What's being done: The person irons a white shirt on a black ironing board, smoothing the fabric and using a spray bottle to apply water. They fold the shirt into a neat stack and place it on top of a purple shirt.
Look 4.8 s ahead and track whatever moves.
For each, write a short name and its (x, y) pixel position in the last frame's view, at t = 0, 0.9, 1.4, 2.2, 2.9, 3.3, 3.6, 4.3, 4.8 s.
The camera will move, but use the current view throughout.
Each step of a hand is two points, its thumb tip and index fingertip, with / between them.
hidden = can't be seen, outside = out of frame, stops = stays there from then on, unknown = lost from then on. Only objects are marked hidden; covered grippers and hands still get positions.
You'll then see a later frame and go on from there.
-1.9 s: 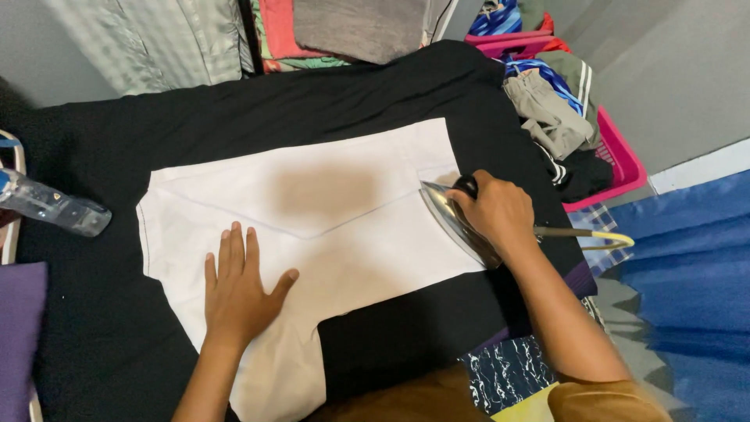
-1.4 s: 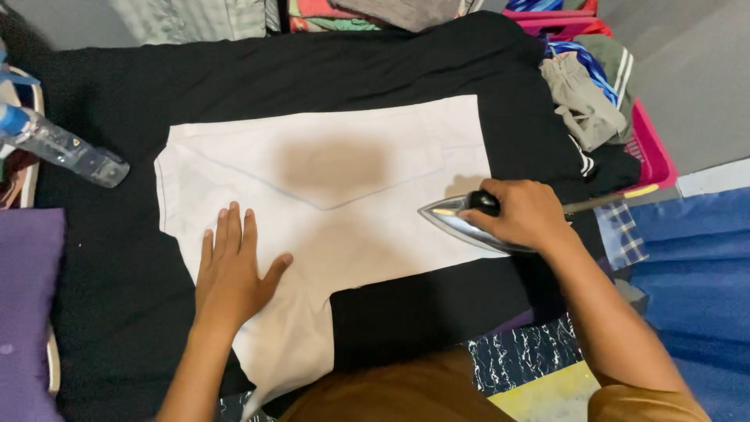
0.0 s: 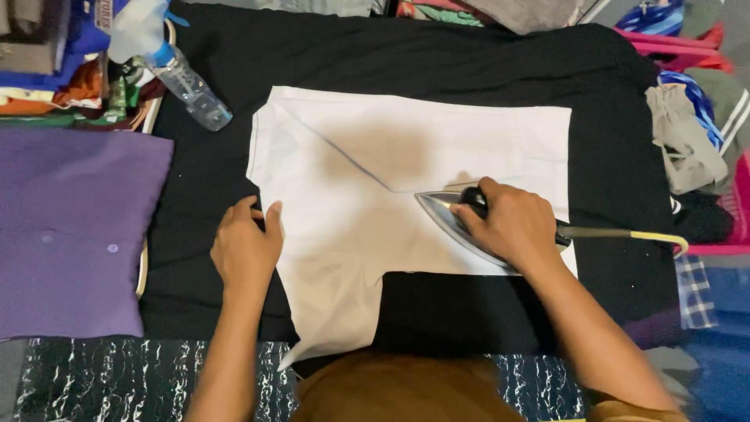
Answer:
clothes iron: (480, 225) (386, 215) (334, 204) (314, 224) (395, 242) (442, 235) (424, 232) (515, 242) (511, 261)
left hand: (278, 208)/(255, 202) (268, 207)/(255, 213) (272, 249)/(259, 255) (263, 279)/(263, 281) (266, 278)/(263, 279) (276, 250)/(252, 242) (343, 227)/(324, 195) (350, 232)/(323, 193) (349, 231)/(322, 192)
right hand: (461, 213)/(483, 203) (358, 212)/(380, 198) (298, 184)/(321, 174) (289, 233)/(296, 209) (370, 245)/(388, 223) (421, 222)/(444, 211) (399, 227)/(415, 210) (496, 231)/(515, 216) (495, 263)/(510, 239)

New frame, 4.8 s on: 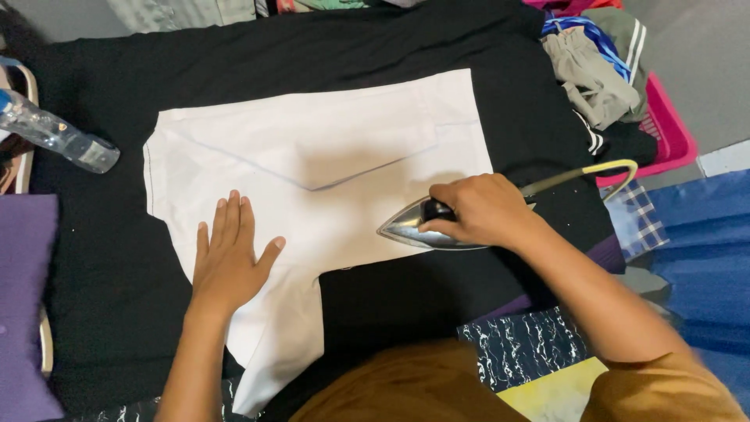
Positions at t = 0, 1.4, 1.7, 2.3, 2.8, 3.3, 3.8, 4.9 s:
clothes iron: (443, 223) (489, 205) (509, 202) (574, 78) (535, 57) (552, 60) (525, 46) (522, 60)
left hand: (280, 236)/(243, 204) (381, 268)/(359, 216) (380, 276)/(356, 226) unknown
right hand: (427, 228)/(437, 202) (469, 190)/(488, 178) (499, 180)/(523, 176) (619, 61)/(615, 69) (572, 64)/(561, 64) (576, 74)/(581, 68) (556, 55)/(557, 49) (485, 232)/(477, 220)

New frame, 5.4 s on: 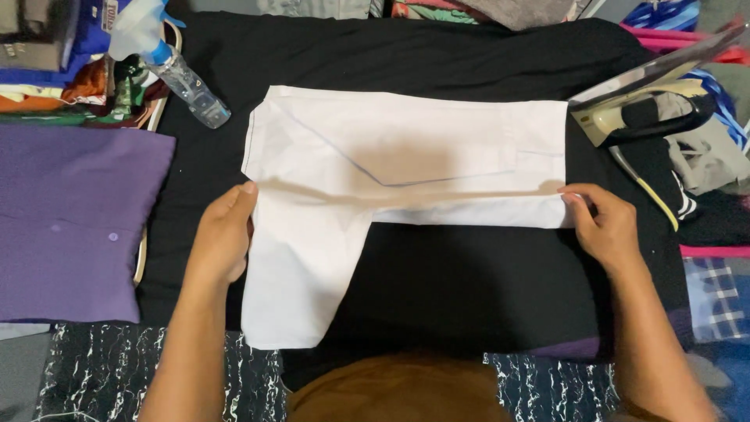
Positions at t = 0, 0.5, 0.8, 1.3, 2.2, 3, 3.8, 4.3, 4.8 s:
white shirt: (387, 182) (392, 162) (395, 159) (400, 155) (409, 147) (414, 146) (411, 153) (405, 180) (403, 182)
left hand: (251, 192)/(269, 191) (272, 116)/(279, 128) (278, 114)/(281, 129) (292, 188)/(271, 161) (329, 31)/(318, 35) (264, 188)/(250, 192) (266, 199)/(254, 198) (275, 229)/(251, 219) (408, 265)/(409, 220)
right hand: (571, 200)/(566, 192) (558, 164)/(556, 158) (549, 159)/(554, 155) (537, 204)/(543, 189) (533, 204)/(536, 189) (572, 204)/(582, 217) (568, 213)/(577, 209) (576, 218)/(585, 216) (490, 230)/(522, 187)

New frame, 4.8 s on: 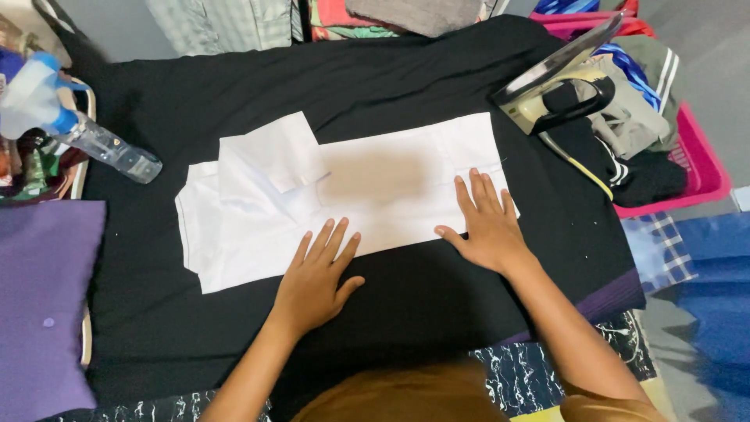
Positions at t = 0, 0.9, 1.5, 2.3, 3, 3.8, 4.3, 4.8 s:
clothes iron: (553, 89) (553, 89) (534, 124) (416, 221) (475, 224) (448, 225) (399, 227) (358, 238)
left hand: (364, 278)/(358, 234) (413, 292)/(395, 236) (374, 288)/(351, 244) (354, 273)/(334, 225) (347, 280)/(324, 234) (365, 274)/(342, 225) (314, 298)/(287, 253) (223, 293)/(204, 286)
right hand: (438, 227)/(460, 179) (578, 118)/(608, 112) (541, 115)/(563, 107) (384, 219)/(408, 201) (450, 220)/(474, 208) (425, 227)/(443, 208) (367, 229)/(387, 207) (326, 244)/(349, 221)

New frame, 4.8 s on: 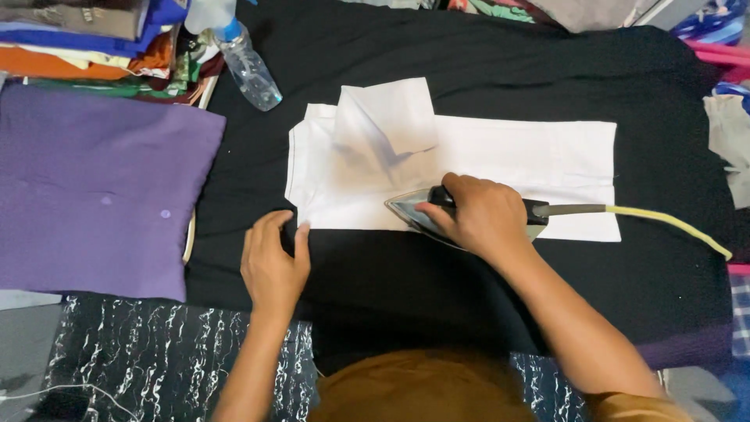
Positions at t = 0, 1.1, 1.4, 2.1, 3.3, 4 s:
clothes iron: (457, 216) (476, 218) (560, 232) (610, 249) (634, 251) (579, 240)
left hand: (310, 227)/(296, 216) (305, 218)/(293, 236) (318, 212)/(302, 207) (488, 248)/(486, 199) (482, 258)/(476, 207) (442, 289)/(436, 236)
right hand: (422, 212)/(448, 198) (436, 206)/(467, 200) (528, 210)/(561, 213) (582, 228)/(614, 232) (610, 244)/(641, 242) (553, 234)/(582, 229)

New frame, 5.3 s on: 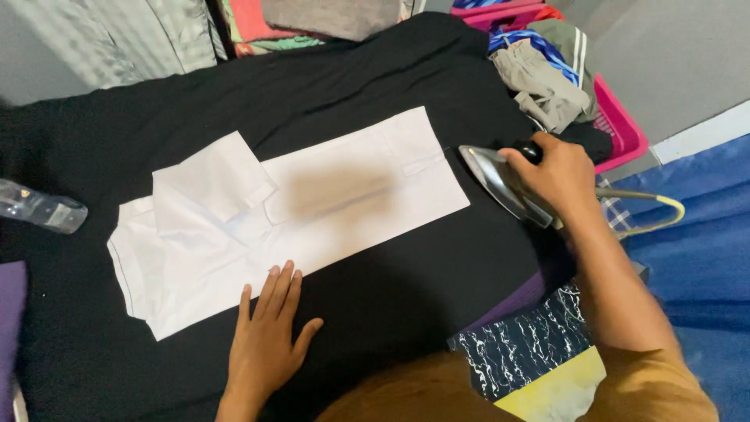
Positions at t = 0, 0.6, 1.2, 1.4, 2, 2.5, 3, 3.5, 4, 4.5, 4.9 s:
clothes iron: (516, 182) (479, 40) (450, 69) (450, 70) (422, 80) stops
white shirt: (287, 217) (287, 217) (287, 217) (287, 217) (299, 207) (276, 216) (271, 229) (279, 215) (293, 204) stops
left hand: (319, 320)/(295, 272) (314, 325)/(278, 274) (311, 320)/(271, 275) (294, 317)/(252, 278) (252, 299)/(202, 270) (255, 301)/(202, 270) (249, 297)/(198, 273) (244, 305)/(198, 278) (239, 311)/(199, 290) (208, 281)/(196, 268) (209, 283)/(207, 278)
right hand: (504, 152)/(533, 152) (510, 20)/(501, 31) (499, 63)/(493, 58) (494, 68)/(506, 60) (230, 211)/(209, 179) (232, 37)/(205, 33) (318, 92)/(297, 85) (402, 166)/(385, 158) (421, 181)/(395, 172) (404, 160)/(401, 135) (386, 166)/(379, 147)

